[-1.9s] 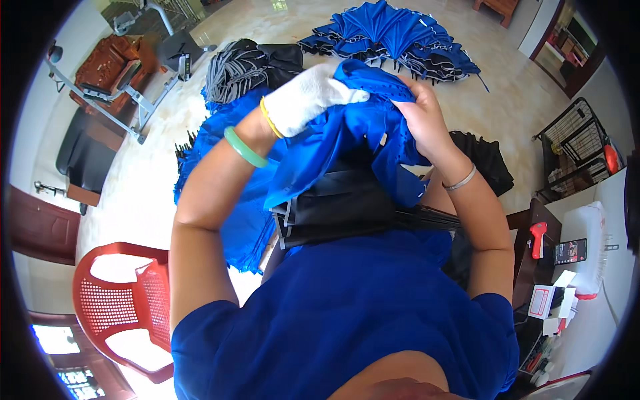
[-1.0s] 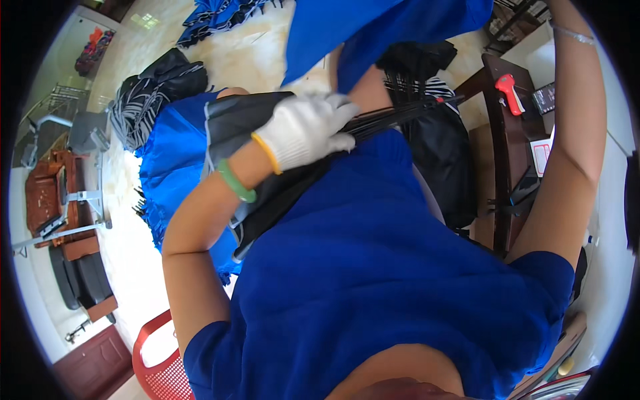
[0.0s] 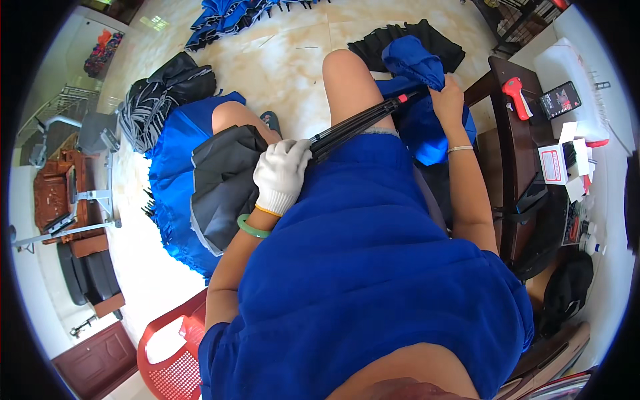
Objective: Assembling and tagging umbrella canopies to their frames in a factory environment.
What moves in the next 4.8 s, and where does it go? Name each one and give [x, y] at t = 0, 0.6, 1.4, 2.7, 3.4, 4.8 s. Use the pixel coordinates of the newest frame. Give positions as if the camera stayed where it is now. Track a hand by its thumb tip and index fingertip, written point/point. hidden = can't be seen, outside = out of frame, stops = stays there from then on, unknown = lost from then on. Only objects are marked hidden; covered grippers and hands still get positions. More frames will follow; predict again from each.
blue umbrella canopy: [420, 85] [400, 85] [379, 82] [376, 80] [408, 74] [416, 80]
umbrella frame with black, grey-trimmed lining: [262, 168] [265, 171] [226, 185] [246, 177] [269, 165] [270, 168]
left hand: [311, 157]/[303, 142] [315, 158]/[309, 152] [289, 200]/[280, 178] [159, 209]/[165, 203] [260, 160]/[263, 142] [253, 184]/[246, 181]
right hand: [430, 82]/[438, 77] [391, 109]/[395, 98] [375, 114]/[370, 101] [375, 107]/[370, 95] [417, 92]/[419, 82] [421, 85]/[439, 76]

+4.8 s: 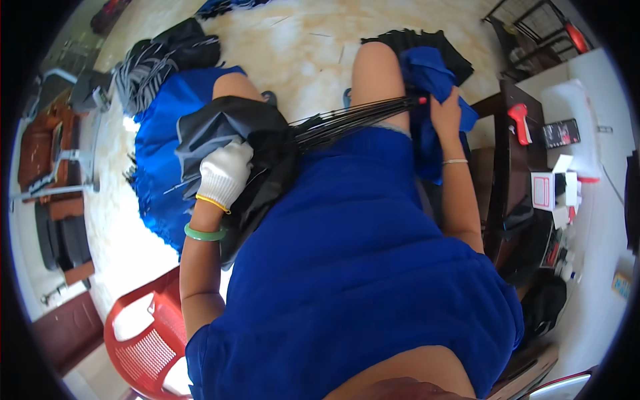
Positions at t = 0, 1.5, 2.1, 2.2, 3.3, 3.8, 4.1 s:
blue umbrella canopy: [430, 88] outside [430, 25] [432, 26] outside hidden hidden
umbrella frame with black, grey-trimmed lining: [268, 148] [436, 158] [397, 173] [406, 177] [409, 102] [405, 32] [381, 18]
left hand: [249, 161]/[242, 157] [378, 95]/[376, 102] [382, 141]/[393, 133] [382, 143]/[392, 135] [352, 42]/[347, 53] outside outside

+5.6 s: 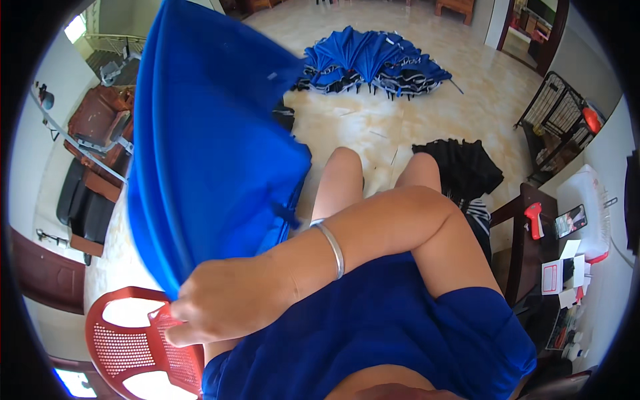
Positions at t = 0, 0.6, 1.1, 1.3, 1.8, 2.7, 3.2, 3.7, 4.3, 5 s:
blue umbrella canopy: [210, 140] [364, 152] [377, 204] [374, 214] [322, 195] [310, 183] [310, 188] [317, 189] [331, 190] [360, 192]
umbrella frame with black, grey-trimmed lining: hidden [270, 119] [322, 148] [328, 149] [339, 148] [361, 142] [346, 143] [351, 143] [358, 139] [354, 135]
left hand: [261, 181]/[257, 166] [318, 139]/[318, 137] [340, 185]/[338, 186] [350, 194]/[348, 194] [371, 209]/[371, 210] [370, 192]/[375, 180] [390, 196]/[384, 188] [389, 201]/[386, 191] [350, 183]/[361, 186] [289, 178]/[322, 193]
right hand: [200, 330]/[200, 316] [437, 155]/[435, 151] [421, 185]/[422, 181] [411, 187]/[411, 183] [387, 176]/[384, 170] [388, 199]/[381, 188] [403, 192]/[400, 188] [402, 195]/[396, 189] [387, 201]/[369, 211] [449, 160]/[448, 155]

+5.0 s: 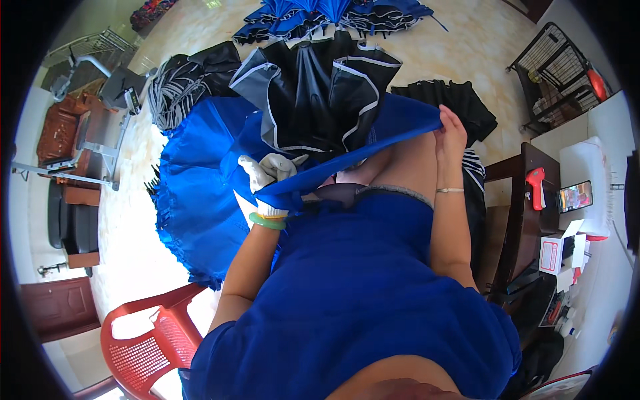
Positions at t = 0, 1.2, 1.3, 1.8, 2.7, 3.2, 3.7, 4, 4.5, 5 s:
blue umbrella canopy: [330, 160] [282, 159] [276, 160] [275, 172] [283, 165] [313, 158] [311, 167] [270, 159] [241, 124] [253, 146]
umbrella frame with black, grey-trimmed lining: [315, 92] [326, 93] [332, 94] [322, 112] [322, 105] [320, 86] [322, 94] [341, 110] [330, 92] [335, 106]
left hand: [241, 158]/[283, 170] [328, 161]/[336, 148] [330, 158]/[338, 151] [358, 152]/[355, 152] [363, 156]/[359, 159] [238, 140]/[274, 153] [229, 151]/[256, 164] [239, 131]/[271, 154] [309, 147]/[296, 99] [343, 163]/[350, 158]
right hand: [441, 112]/[440, 106] [350, 161]/[342, 151] [360, 158]/[352, 148] [380, 156]/[376, 149] [385, 163]/[379, 153] [391, 134]/[375, 138] [418, 98]/[417, 91] [355, 116]/[348, 113] [322, 159]/[318, 154] [383, 162]/[375, 155]

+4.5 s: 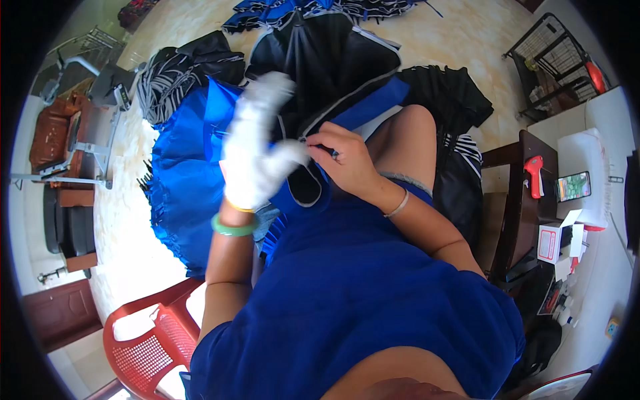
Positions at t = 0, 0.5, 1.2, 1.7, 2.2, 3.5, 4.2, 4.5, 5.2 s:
blue umbrella canopy: [228, 118] [242, 140] [240, 147] [249, 142] [273, 122] [258, 70] [249, 94] [236, 105] [233, 120]
umbrella frame with black, grey-trimmed lining: [320, 80] [325, 93] [324, 101] [329, 95] [357, 86] [331, 84] [327, 94] [321, 100] [306, 105]
left hand: [299, 138]/[283, 89] [336, 152]/[342, 147] [365, 154]/[361, 155] [370, 158]/[365, 155] [311, 108]/[333, 139] [310, 148]/[304, 118] [342, 149]/[351, 143] [365, 153]/[362, 147] [368, 159]/[359, 152]
right hand: [314, 149]/[309, 144] [377, 150]/[369, 143] [381, 156]/[380, 152] [391, 155]/[398, 152] [429, 113]/[428, 110] [297, 156]/[292, 149] [379, 158]/[369, 148] [388, 153]/[382, 145] [395, 158]/[392, 153]

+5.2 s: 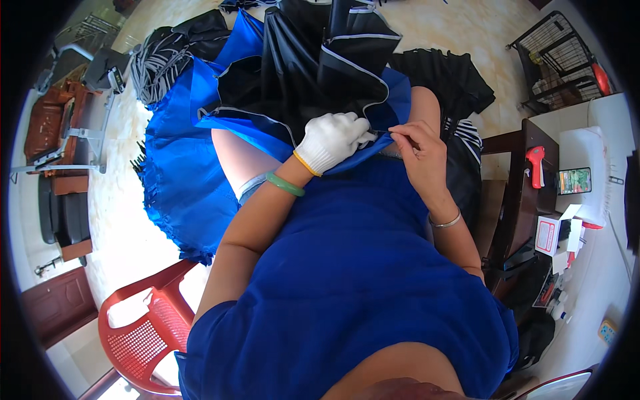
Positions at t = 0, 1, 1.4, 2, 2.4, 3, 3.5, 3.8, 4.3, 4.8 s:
blue umbrella canopy: [228, 92] [229, 95] [233, 74] [275, 130] [265, 151] [272, 43] [266, 69] [264, 70] [262, 72] [327, 127]
umbrella frame with black, grey-trimmed lining: [305, 78] [316, 76] [329, 66] [322, 57] [310, 59] [340, 70] [325, 65] [326, 66] [322, 69] [324, 59]
left hand: [368, 136]/[359, 129] [372, 153]/[368, 144] [358, 137]/[361, 134] [246, 102]/[280, 120] [202, 97]/[225, 83] [313, 130]/[320, 119] [339, 117]/[331, 118] [341, 118]/[332, 120] [346, 127]/[343, 124] [276, 93]/[302, 114]
right hand: [397, 135]/[395, 130] [396, 135]/[403, 140] [405, 89]/[407, 88] [434, 64]/[426, 57] [284, 128]/[276, 125] [343, 134]/[334, 127] [357, 128]/[355, 124] [363, 123]/[364, 123] [363, 143]/[364, 139] [504, 130]/[501, 122]

